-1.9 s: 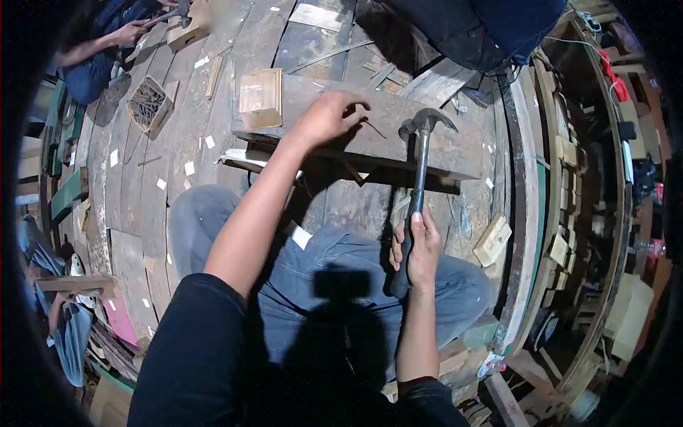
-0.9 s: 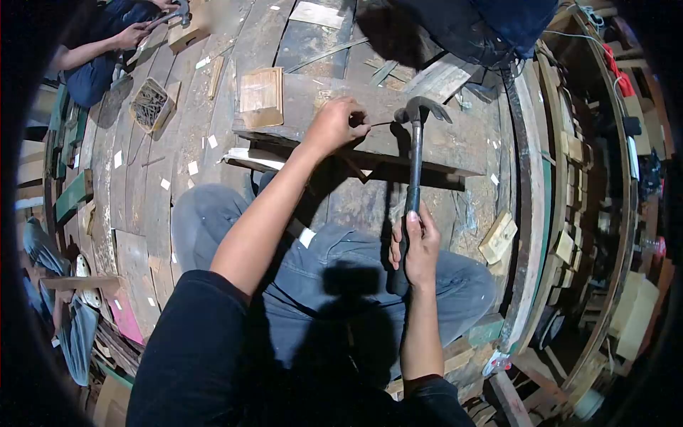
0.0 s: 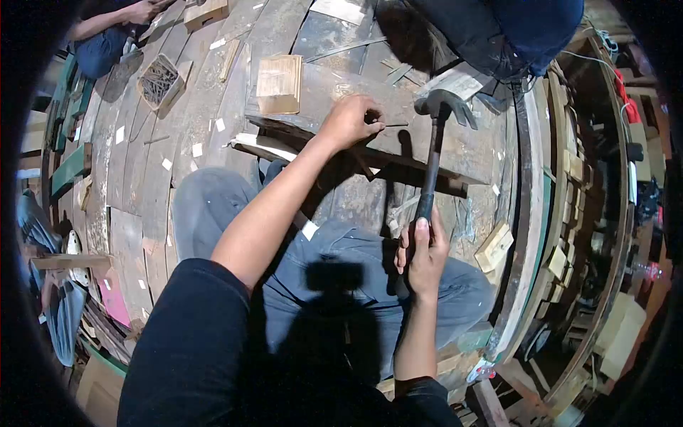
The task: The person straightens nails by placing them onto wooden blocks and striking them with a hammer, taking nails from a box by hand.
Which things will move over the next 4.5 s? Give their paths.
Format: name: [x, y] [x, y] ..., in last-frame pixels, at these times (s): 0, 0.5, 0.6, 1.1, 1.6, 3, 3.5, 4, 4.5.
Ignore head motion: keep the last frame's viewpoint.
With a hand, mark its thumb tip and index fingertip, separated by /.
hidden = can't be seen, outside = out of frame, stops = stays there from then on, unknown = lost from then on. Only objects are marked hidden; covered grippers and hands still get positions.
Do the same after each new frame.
claw hammer with black handle: [431, 176] [422, 182] [434, 177] [418, 183] [440, 192] [435, 184] [435, 184] [411, 173] [422, 180]
short thin nail: [394, 125] [393, 126] [394, 125] [390, 125] [390, 114] stops
left hand: [379, 126]/[375, 119] [382, 126]/[377, 117] [381, 126]/[377, 118] [383, 126]/[380, 117] [375, 124]/[373, 115] [374, 112]/[371, 105] [373, 111]/[370, 104] [374, 114]/[374, 102] [376, 116]/[380, 104]
right hand: [421, 219]/[428, 197] [416, 219]/[419, 198] [419, 220]/[421, 199] [413, 216]/[413, 197] [439, 209]/[426, 204] [429, 209]/[421, 197] [430, 208]/[421, 202] [407, 211]/[411, 189] [417, 210]/[419, 191]

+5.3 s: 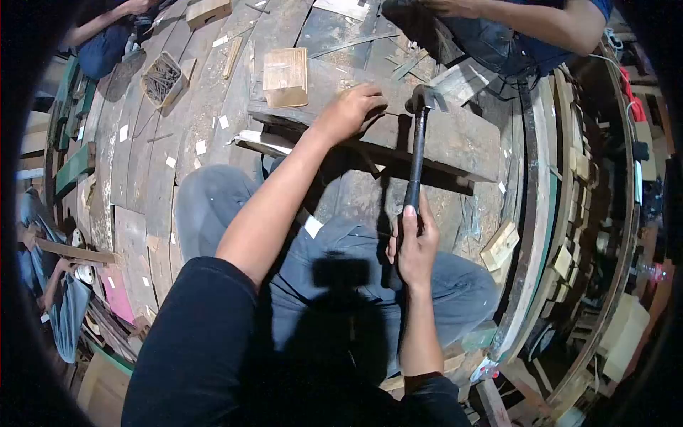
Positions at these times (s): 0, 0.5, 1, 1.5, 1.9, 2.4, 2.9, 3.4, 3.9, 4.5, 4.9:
claw hammer with black handle: [415, 173] [437, 171] [438, 183] [434, 180] [425, 174] [443, 187] [443, 172] [438, 181] [440, 167] [456, 204] [433, 190]
short thin nail: [393, 114] [396, 115] [396, 114] [398, 119] [397, 118] [313, 51] hidden hidden hidden hidden hidden
long bent rusty nail: [256, 9] [256, 9] [256, 9] [256, 9] [256, 9] [256, 9] [256, 9] [321, 18] [392, 41] [426, 129] [413, 124]
left hand: [375, 111]/[384, 101] [381, 112]/[382, 103] [382, 108]/[378, 100] [381, 115]/[381, 108] [382, 115]/[380, 107] [324, 63]/[321, 46] [162, 69]/[156, 64] [259, 16]/[265, 12] [365, 37]/[369, 34] [402, 128]/[401, 120] [394, 120]/[391, 111]
right hand: [408, 208]/[415, 185] [420, 213]/[430, 185] [432, 203]/[433, 187] [423, 213]/[427, 193] [409, 215]/[421, 191] [436, 213]/[434, 201] [429, 205]/[441, 194] [413, 221]/[433, 208] [426, 206]/[430, 191] [453, 217]/[449, 197] [434, 215]/[432, 189]

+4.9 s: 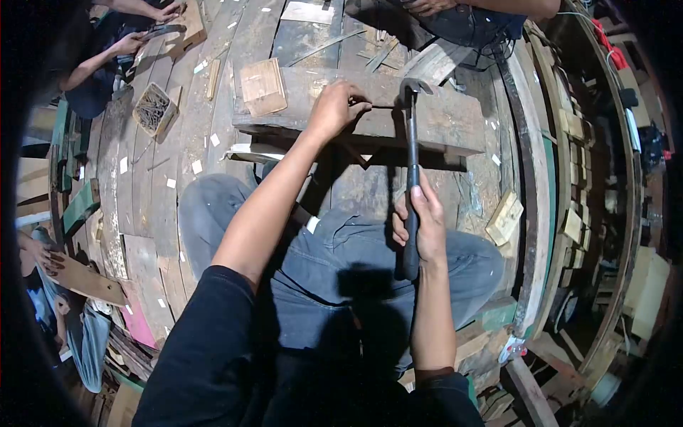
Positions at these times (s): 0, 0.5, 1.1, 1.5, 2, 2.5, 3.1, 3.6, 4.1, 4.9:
claw hammer with black handle: [413, 164] [414, 158] [441, 151] [438, 148] [432, 166] [429, 166] [453, 142] [442, 147] [425, 156] [420, 163]
right hand: [416, 187]/[413, 165] [415, 180]/[417, 160] [437, 186]/[432, 159] [431, 187]/[434, 159] [435, 181]/[425, 164] [419, 187]/[415, 187] [436, 184]/[459, 148] [428, 187]/[444, 151] [412, 191]/[428, 159] [411, 185]/[426, 156]

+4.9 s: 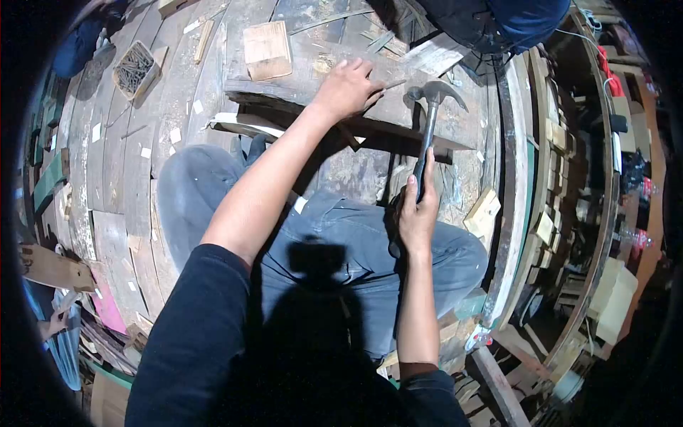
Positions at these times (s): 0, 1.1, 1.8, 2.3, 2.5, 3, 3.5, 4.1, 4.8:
claw hammer with black handle: [425, 155] [426, 140] [424, 139] [452, 132] [420, 138] [428, 132] [437, 152] [429, 142] [448, 134]
right hand: [414, 176]/[431, 148] [425, 174]/[437, 137] [419, 172]/[435, 135] [435, 166]/[458, 129] [416, 180]/[424, 138] [419, 176]/[433, 137] [429, 167]/[442, 144] [419, 170]/[433, 137] [435, 168]/[454, 132]

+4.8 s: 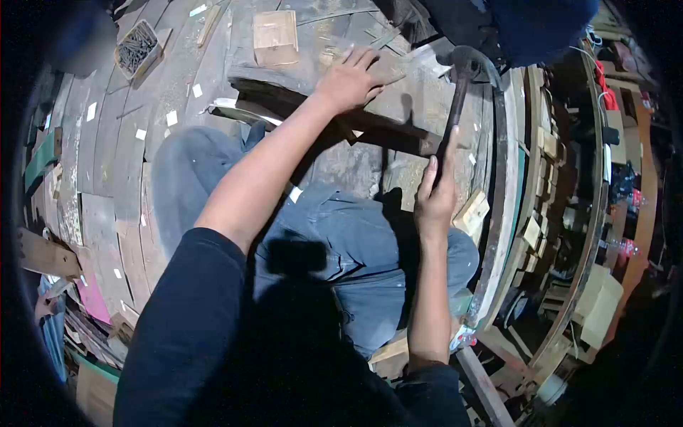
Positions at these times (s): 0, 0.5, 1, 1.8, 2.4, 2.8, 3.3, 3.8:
claw hammer with black handle: [449, 131] [443, 129] [431, 154] [424, 167] [424, 167] [424, 167] [424, 167] [427, 151]
long bent rusty nail: [392, 80] [395, 85] [396, 95] [396, 95] [404, 91] [387, 98] stops
left hand: [380, 91]/[380, 81] [387, 86]/[380, 73] [440, 76]/[497, 297] [402, 284]/[416, 362] [365, 92]/[362, 84] [364, 84]/[362, 77] [371, 90]/[367, 82] [367, 92]/[363, 84]
right hand: [433, 164]/[454, 130] [425, 160]/[446, 130] [424, 152]/[440, 139] [401, 318]/[385, 294] [430, 107]/[429, 91] [412, 102]/[413, 92] [408, 99]/[414, 93] [401, 169]/[408, 166]

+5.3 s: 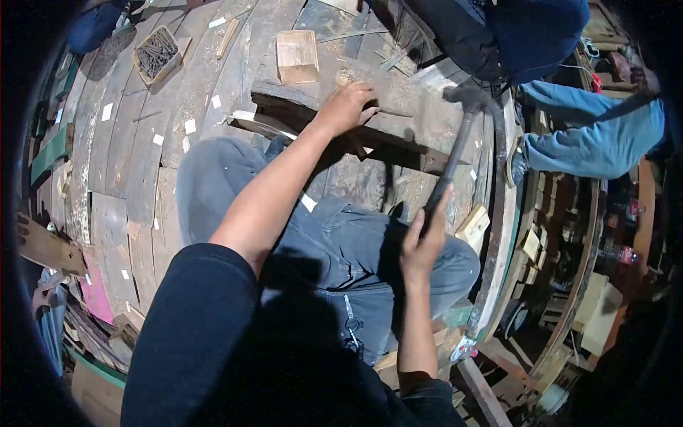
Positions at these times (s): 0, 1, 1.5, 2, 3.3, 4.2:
claw hammer with black handle: [449, 171] [433, 172] [430, 168] [453, 168] [455, 168] [442, 189]
right hand: [424, 212]/[451, 188] [413, 215]/[436, 190] [412, 209]/[433, 181] [427, 211]/[453, 186] [429, 211]/[457, 186] [427, 201]/[444, 189]

